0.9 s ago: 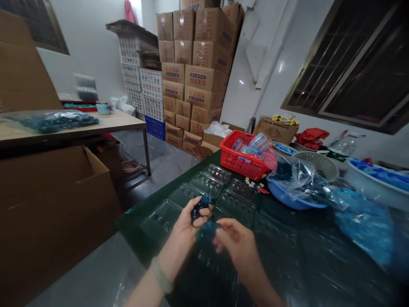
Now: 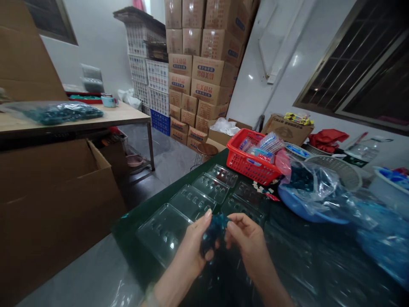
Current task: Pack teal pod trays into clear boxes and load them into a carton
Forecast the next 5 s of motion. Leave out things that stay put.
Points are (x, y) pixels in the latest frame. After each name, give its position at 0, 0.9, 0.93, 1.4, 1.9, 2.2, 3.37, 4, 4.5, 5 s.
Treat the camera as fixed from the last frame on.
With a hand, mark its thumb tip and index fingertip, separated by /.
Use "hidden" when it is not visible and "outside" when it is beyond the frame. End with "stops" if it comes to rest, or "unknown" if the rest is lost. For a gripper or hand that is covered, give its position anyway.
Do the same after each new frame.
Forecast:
bunch of teal pods: (212, 235) (207, 243) (207, 243) (199, 246) (199, 242) (199, 244) (182, 230) (178, 231) (175, 232) (188, 241)
teal pod: hidden (232, 229) (233, 228) (249, 223) (243, 218) (238, 220) (222, 172) (213, 169) stops
left hand: (212, 213)/(219, 224) (212, 228)/(211, 235) (212, 228)/(211, 235) (203, 228)/(199, 233) (205, 225)/(199, 229) (205, 225)/(200, 232) (187, 211)/(190, 218) unknown
right hand: (229, 222)/(227, 221) (240, 225)/(236, 228) (240, 225)/(237, 228) (255, 218)/(254, 222) (250, 221)/(243, 213) (244, 221)/(238, 217) (222, 172)/(223, 171) (213, 167)/(215, 166) (212, 165)/(215, 160) (198, 230)/(193, 217)

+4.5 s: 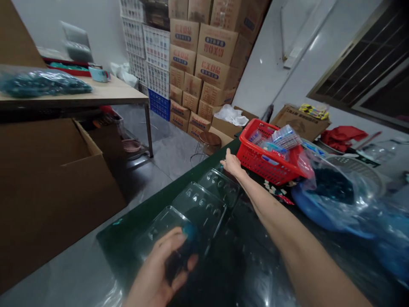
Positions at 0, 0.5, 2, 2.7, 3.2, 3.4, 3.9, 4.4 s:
bunch of teal pods: (182, 252) (201, 270) hidden (209, 282) (225, 287) (226, 296) (222, 305) (223, 295)
teal pod: hidden (210, 241) (224, 164) (229, 169) stops
teal pod: hidden hidden hidden (220, 251) (237, 253) (238, 253) (234, 272) (234, 269)
left hand: (187, 234)/(184, 229) (208, 243)/(210, 253) unknown
right hand: (220, 161)/(223, 154) (216, 260)/(207, 238) (226, 163)/(228, 164) (226, 258)/(216, 245) (243, 254)/(234, 246) (244, 253)/(236, 247) (244, 270)/(240, 280) (241, 270)/(241, 278)

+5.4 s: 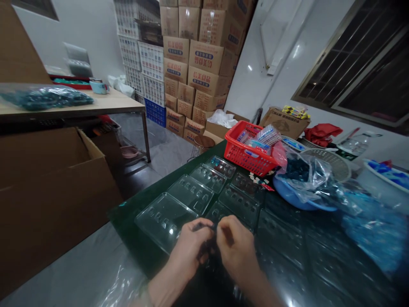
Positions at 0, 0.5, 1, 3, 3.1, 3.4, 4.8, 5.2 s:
bunch of teal pods: (206, 247) (206, 248) (206, 243) (192, 219) (190, 220) (187, 218) (197, 228) (197, 226)
teal pod: (215, 229) (217, 226) (238, 217) (219, 164) stops
teal pod: hidden hidden hidden hidden hidden (197, 204) (232, 168) (226, 165)
left hand: (213, 232)/(213, 225) (214, 226)/(212, 224) (214, 225)/(211, 226) (195, 202)/(201, 209) (192, 201)/(198, 206) (186, 202)/(193, 201) (201, 207)/(209, 214) unknown
right hand: (223, 229)/(219, 237) (221, 222)/(221, 226) (241, 214)/(243, 219) (219, 161)/(221, 161) (219, 161)/(221, 159) (200, 209)/(198, 203) (230, 166)/(231, 167) (226, 162)/(227, 164)

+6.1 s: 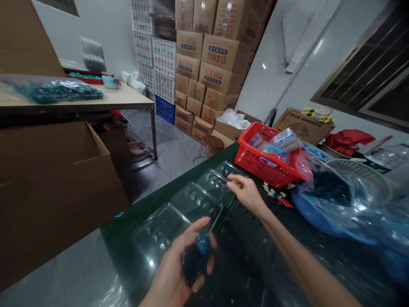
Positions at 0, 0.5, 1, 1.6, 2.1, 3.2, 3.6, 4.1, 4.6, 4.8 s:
bunch of teal pods: (196, 255) (212, 278) (217, 303) outside outside outside (214, 303) (210, 278) (206, 257) (196, 255)
teal pod: hidden (221, 252) (232, 256) (236, 264) (242, 275) (243, 260) (231, 273) (245, 175) (239, 177) (239, 178)
left hand: (199, 228)/(208, 219) (215, 245)/(226, 246) (231, 262)/(230, 265) (232, 267)/(231, 280) (235, 272)/(238, 276) (228, 268)/(228, 278) (230, 264)/(233, 285) unknown
right hand: (230, 186)/(229, 180) (232, 261)/(223, 257) (238, 258)/(232, 263) (237, 279)/(233, 263) (244, 284)/(250, 294) (240, 278)/(241, 264) (235, 286)/(233, 280) (245, 172)/(246, 174) (240, 173)/(242, 174) (236, 177)/(237, 169)

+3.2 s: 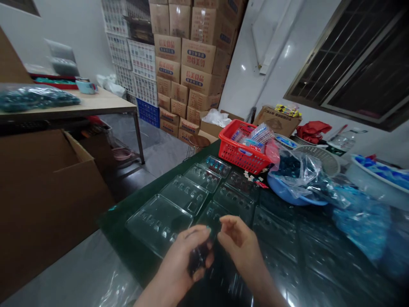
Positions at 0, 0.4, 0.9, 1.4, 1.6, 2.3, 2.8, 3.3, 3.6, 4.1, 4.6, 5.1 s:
bunch of teal pods: (199, 256) (198, 256) (194, 240) (191, 228) (183, 228) (188, 249) (187, 246) (185, 248) (187, 254) (189, 254) (179, 249) (165, 239)
teal pod: (220, 224) (212, 237) (227, 167) (222, 170) stops
teal pod: hidden hidden hidden hidden hidden (196, 226) (200, 224) (197, 229) (200, 230) (201, 228) (190, 226) (194, 168)
right hand: (217, 234)/(218, 227) (215, 244)/(213, 240) (227, 164)/(228, 165) (222, 165)/(224, 166) (217, 167)/(218, 161) (207, 229)/(196, 228) (201, 230)/(203, 228) (196, 236)/(202, 232) (204, 233)/(207, 226) (203, 230)/(203, 230) (198, 234)/(193, 232) (195, 168)/(195, 167)

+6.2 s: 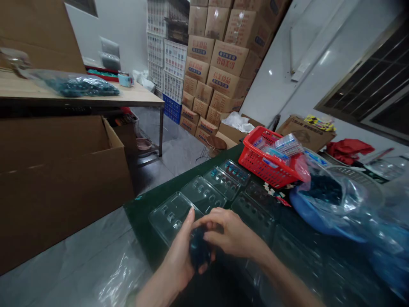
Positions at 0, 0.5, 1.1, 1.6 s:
bunch of teal pods: (199, 247) (210, 256) stops
left hand: (196, 210)/(216, 225) (215, 223)/(223, 233) (220, 231)/(220, 235) (216, 228)/(218, 241)
right hand: (209, 238)/(199, 233) (226, 233)/(221, 234) (227, 233)/(226, 229) (228, 240)/(226, 229)

